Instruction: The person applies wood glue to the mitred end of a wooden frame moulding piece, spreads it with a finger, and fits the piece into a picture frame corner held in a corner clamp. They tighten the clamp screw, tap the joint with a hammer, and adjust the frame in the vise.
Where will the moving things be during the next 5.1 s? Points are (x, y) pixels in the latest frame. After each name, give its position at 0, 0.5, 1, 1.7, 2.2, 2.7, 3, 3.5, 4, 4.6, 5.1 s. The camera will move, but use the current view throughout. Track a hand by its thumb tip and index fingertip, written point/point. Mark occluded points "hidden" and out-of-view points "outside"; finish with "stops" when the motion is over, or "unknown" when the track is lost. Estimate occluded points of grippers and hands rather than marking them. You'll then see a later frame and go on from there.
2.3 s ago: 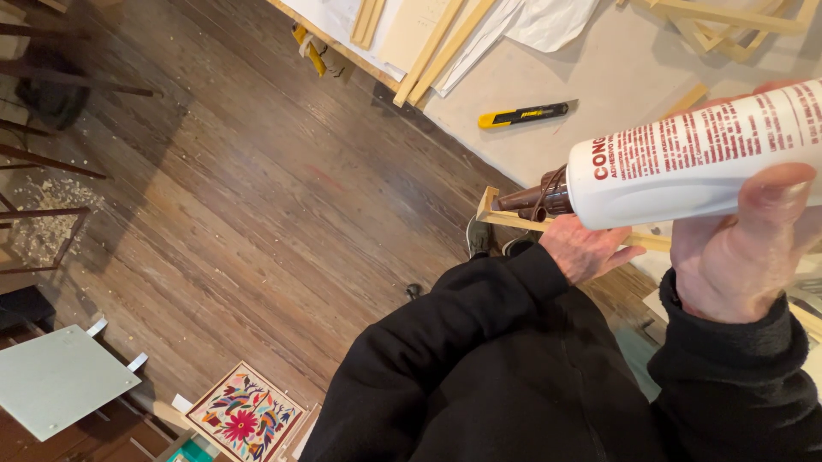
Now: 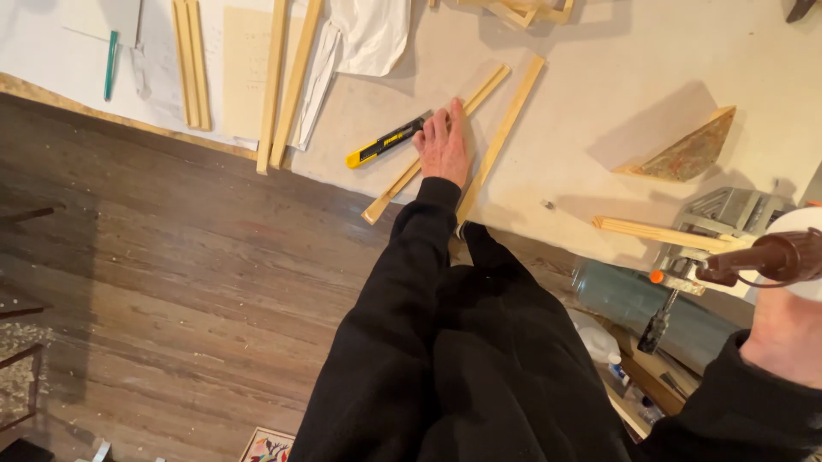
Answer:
white glue bottle with brown nozzle: hidden hidden hidden (675, 226) (664, 231) (660, 225) (660, 221) (597, 240) (564, 345) (562, 337) (564, 317)
L-shaped wooden frame half: (405, 180) (414, 205) stops
L-shaped wooden frame half: (488, 164) (524, 134) (365, 359) outside outside outside outside (441, 444) (454, 393) (454, 410) (462, 410)
left hand: (457, 137)/(454, 101) (502, 148)/(503, 121) (402, 285)/(406, 265) (450, 336)/(440, 322) (453, 337)/(443, 324) (453, 338)/(443, 325) (458, 339)/(447, 325) (523, 301)/(514, 285) (538, 286)/(525, 263) (543, 288)/(530, 264) (546, 290)/(531, 264)

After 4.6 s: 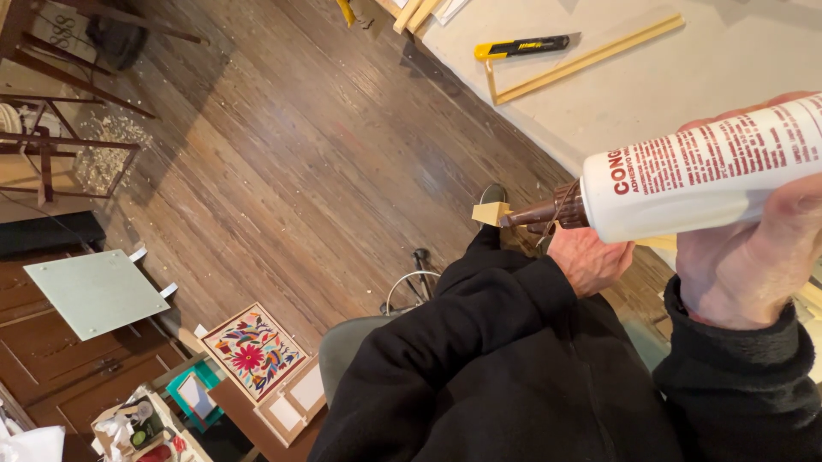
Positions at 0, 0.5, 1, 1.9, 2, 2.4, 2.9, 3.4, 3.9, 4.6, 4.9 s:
white glue bottle with brown nozzle: (687, 177) (694, 176) (697, 173) outside outside outside outside stops
L-shaped wooden frame half: (511, 219) (519, 223) (519, 223) (498, 214) (497, 214) (495, 220) (536, 210) (550, 209) (499, 192) (471, 177) (472, 176)
left hand: (629, 244)/(631, 214) (631, 247)/(632, 214) (630, 249)/(628, 217) (598, 227)/(590, 217) (598, 231)/(589, 220) (603, 239)/(592, 221) (651, 263)/(649, 242) (658, 288)/(663, 252) (644, 237)/(658, 207) (598, 234)/(616, 201) (599, 235)/(616, 201)
right hand: (806, 210)/(755, 148) (808, 207)/(764, 139) (811, 207)/(771, 136) (805, 28)/outside outside outside (624, 177)/(581, 154) (631, 289)/(562, 229) outside/(799, 266) (807, 310)/(784, 266) outside/(802, 289)

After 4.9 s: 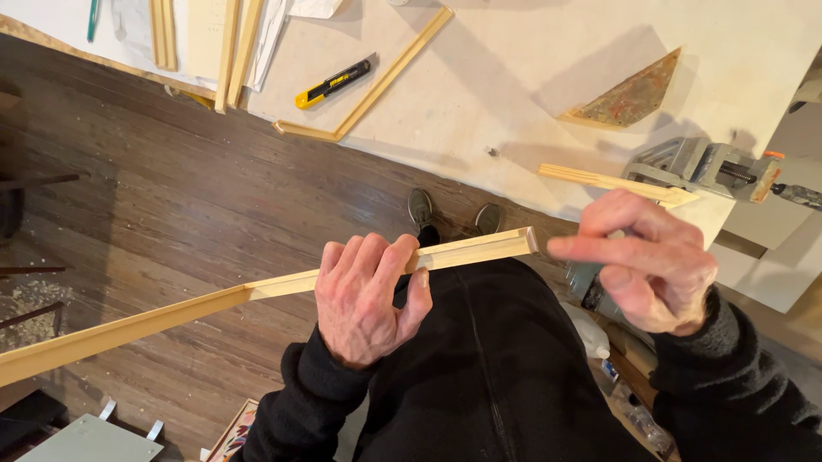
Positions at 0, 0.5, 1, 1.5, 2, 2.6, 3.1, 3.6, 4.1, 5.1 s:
right hand: (591, 270)/(561, 245) (572, 254)/(545, 229) (575, 255)/(550, 227) (590, 254)/(563, 229) (590, 264)/(561, 252) (588, 280)/(553, 252) (582, 252)/(544, 229) (577, 248)/(542, 228) (585, 256)/(553, 233) (600, 274)/(540, 231)

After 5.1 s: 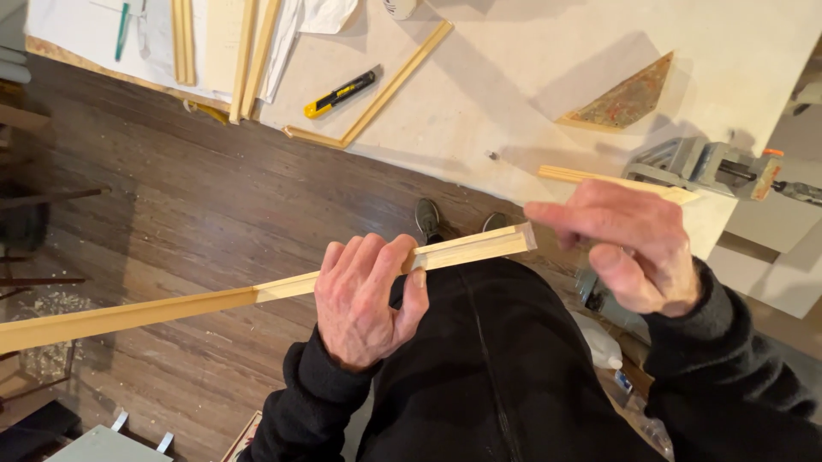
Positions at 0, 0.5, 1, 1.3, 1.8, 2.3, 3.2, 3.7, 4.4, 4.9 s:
L-shaped wooden frame half: (288, 287) (256, 303) (324, 382) (329, 286) (293, 231) (302, 290) (288, 280) (293, 281) (290, 287) (291, 288)
left hand: (418, 269)/(411, 244) (397, 285)/(381, 254) outside outside/(126, 245) (521, 221)/(562, 153) (482, 255)/(509, 212) (473, 269)/(500, 213) (475, 272)/(503, 214) stops
right hand: (601, 262)/(542, 224) (612, 181)/(569, 147) (515, 183)/(482, 98) (500, 180)/(494, 88) (492, 187)/(518, 114) (577, 248)/(562, 231) (566, 256)/(550, 245) (575, 260)/(559, 249) (566, 253)/(542, 239) (565, 258)/(544, 242)

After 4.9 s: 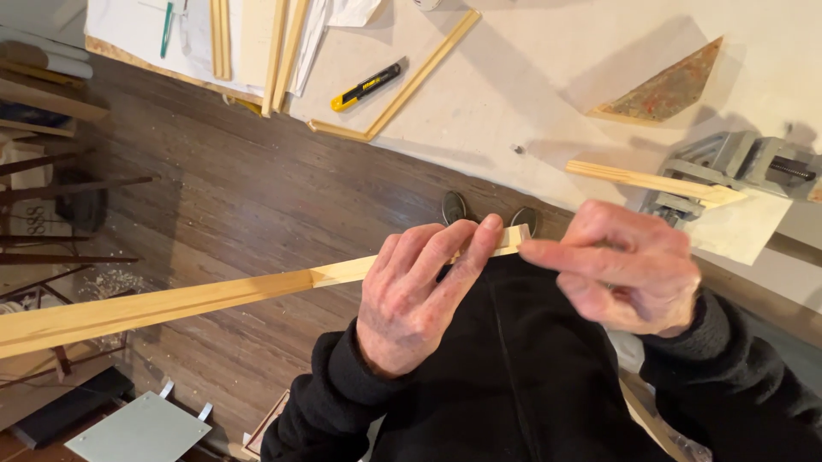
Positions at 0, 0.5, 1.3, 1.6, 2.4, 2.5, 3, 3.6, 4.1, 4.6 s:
L-shaped wooden frame half: (401, 99) (401, 99) (401, 99) (394, 119) (375, 144) (374, 154) (340, 201) (312, 228) stops
L-shaped wooden frame half: (259, 287) (263, 281) (738, 1) outside (761, 54) (760, 55) (750, 41) stops
left hand: (466, 274)/(494, 217) (469, 275)/(500, 220) (521, 170)/(538, 141) (442, 91)/(423, 48) (435, 125)/(441, 99) (438, 141)/(444, 114) (421, 211)/(440, 179) (402, 241)/(420, 207) (404, 249)/(421, 211) (404, 249)/(421, 212)
right hand: (562, 262)/(536, 245) (565, 244)/(546, 221) (729, 112)/(817, 38) outside (771, 124)/outside (771, 122)/outside (606, 216)/(584, 187) (570, 243)/(543, 232) (560, 226)/(530, 206) (562, 226)/(533, 211)

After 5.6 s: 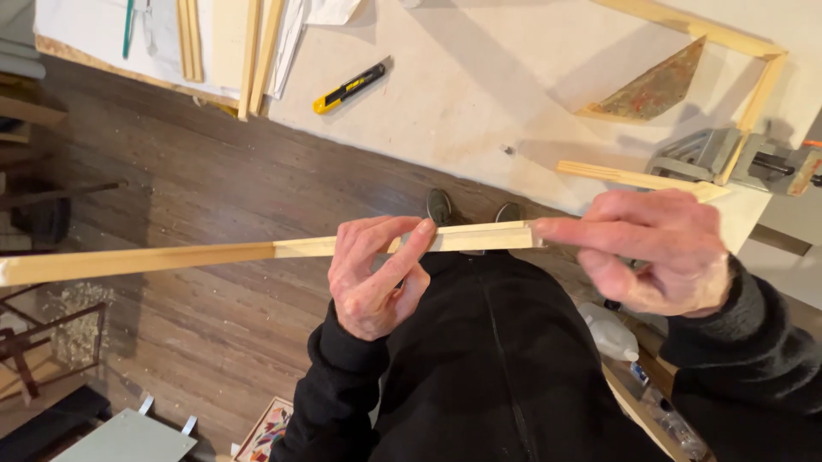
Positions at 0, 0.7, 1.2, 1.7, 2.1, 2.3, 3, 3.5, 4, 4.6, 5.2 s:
L-shaped wooden frame half: (312, 246) (309, 244) (295, 245) (327, 223) (312, 170) (282, 184) (277, 235) (269, 248) stops
left hand: (407, 257)/(428, 223) (403, 257)/(423, 222) (383, 253)/(398, 219) (200, 230)/(200, 181) (234, 217)/(156, 179) (526, 228)/(535, 169) (487, 221)/(519, 177) (475, 234)/(510, 192) (471, 238)/(509, 196) stops
right hand: (589, 239)/(553, 223) (592, 233)/(559, 222) (617, 188)/(593, 163) (523, 167)/(528, 89) (525, 175)/(565, 80) (496, 186)/(540, 92) (594, 216)/(580, 191) (586, 210)/(568, 191) (588, 226)/(568, 216) (575, 238)/(553, 219) (580, 234)/(561, 214)

